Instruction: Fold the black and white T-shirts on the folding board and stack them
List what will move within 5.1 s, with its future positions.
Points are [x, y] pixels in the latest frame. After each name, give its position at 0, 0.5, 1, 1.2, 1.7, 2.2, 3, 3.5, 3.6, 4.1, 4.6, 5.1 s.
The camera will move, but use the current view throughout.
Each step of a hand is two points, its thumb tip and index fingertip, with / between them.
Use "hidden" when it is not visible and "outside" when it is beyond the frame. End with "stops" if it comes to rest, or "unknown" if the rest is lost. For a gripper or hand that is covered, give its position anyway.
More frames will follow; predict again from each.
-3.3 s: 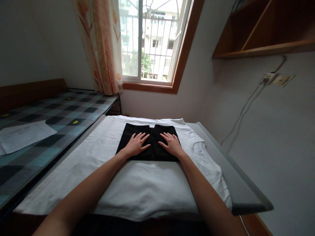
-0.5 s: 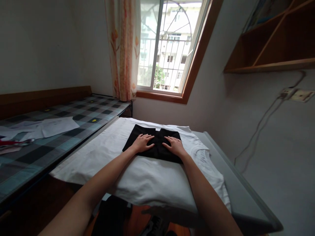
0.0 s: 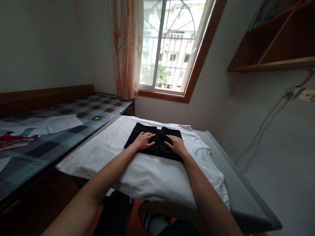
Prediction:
left hand: [155, 143]/[156, 135] [156, 144]/[157, 136] [156, 144]/[157, 136] [156, 144]/[157, 136] [156, 143]/[157, 135] [155, 139]/[156, 133] [157, 149]/[157, 147] [153, 141]/[157, 142] [154, 143]/[157, 143] [155, 144]/[157, 145] [154, 137]/[157, 135] [155, 140]/[157, 135]

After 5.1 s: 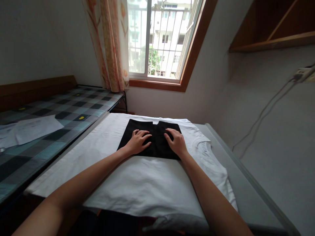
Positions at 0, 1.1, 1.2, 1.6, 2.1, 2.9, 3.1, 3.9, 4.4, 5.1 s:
black T-shirt: [154, 138] [154, 138] [154, 138] [153, 138] [154, 139] [153, 140] [154, 140] [153, 139] [152, 137] [136, 135]
left hand: [151, 143]/[153, 136] [160, 153]/[163, 149] [159, 153]/[162, 150] [157, 150]/[161, 136] [164, 131]/[164, 130] [160, 134]/[162, 128] [161, 136]/[161, 129] [143, 133]/[144, 127] [144, 128]/[147, 125] [131, 127]/[129, 121]
right hand: [166, 135]/[166, 130] [174, 134]/[177, 129] [174, 134]/[177, 129] [177, 134]/[179, 129] [177, 134]/[179, 130] [176, 133]/[178, 129] [177, 134]/[178, 131] [176, 134]/[178, 134] [170, 123]/[173, 118] [148, 135]/[149, 127]

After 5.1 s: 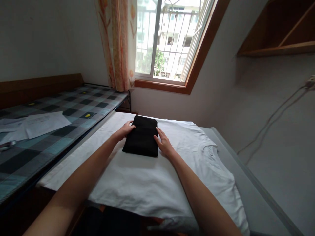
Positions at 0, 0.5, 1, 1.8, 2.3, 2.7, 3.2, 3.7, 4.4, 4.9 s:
black T-shirt: [143, 136] [143, 137] [144, 136] [157, 131] [156, 131] [156, 130] [156, 130] [154, 132] stops
left hand: [137, 127]/[135, 121] [144, 130]/[142, 127] [139, 127]/[136, 130] [159, 142]/[163, 137] [141, 127]/[141, 124] [139, 127]/[137, 126] [140, 129]/[138, 126] [144, 131]/[146, 124] [146, 133]/[145, 127] [145, 133]/[145, 128]
right hand: [154, 136]/[155, 128] [151, 139]/[150, 131] [158, 135]/[159, 129] [184, 129]/[182, 126] [173, 134]/[174, 129] [174, 136]/[173, 131] [160, 136]/[159, 135] [159, 135]/[161, 127] [161, 136]/[163, 130] unknown

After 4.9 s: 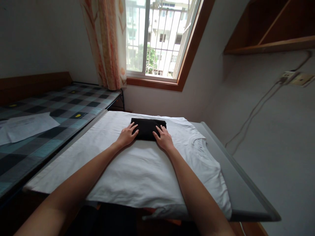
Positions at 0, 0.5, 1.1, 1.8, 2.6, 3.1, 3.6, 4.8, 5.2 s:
left hand: [138, 130]/[138, 125] [138, 130]/[138, 125] [138, 131]/[138, 125] [138, 131]/[138, 125] [138, 140]/[145, 130] [133, 128]/[134, 122] [133, 128]/[134, 122] [137, 129]/[140, 126] [138, 129]/[140, 126]

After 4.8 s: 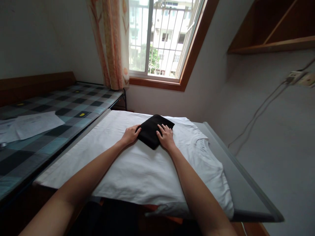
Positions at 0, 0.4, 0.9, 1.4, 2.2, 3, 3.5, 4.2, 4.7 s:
left hand: [140, 128]/[142, 126] [141, 129]/[143, 126] [141, 129]/[142, 126] [141, 129]/[142, 126] [141, 129]/[142, 126] [141, 129]/[142, 126] [138, 130]/[138, 126] stops
right hand: [158, 131]/[158, 124] [158, 131]/[158, 125] [158, 131]/[158, 125] [158, 131]/[158, 125] [157, 132]/[158, 125] [157, 132]/[158, 125] [154, 131]/[155, 125] [158, 122]/[160, 124] [160, 121]/[161, 124]

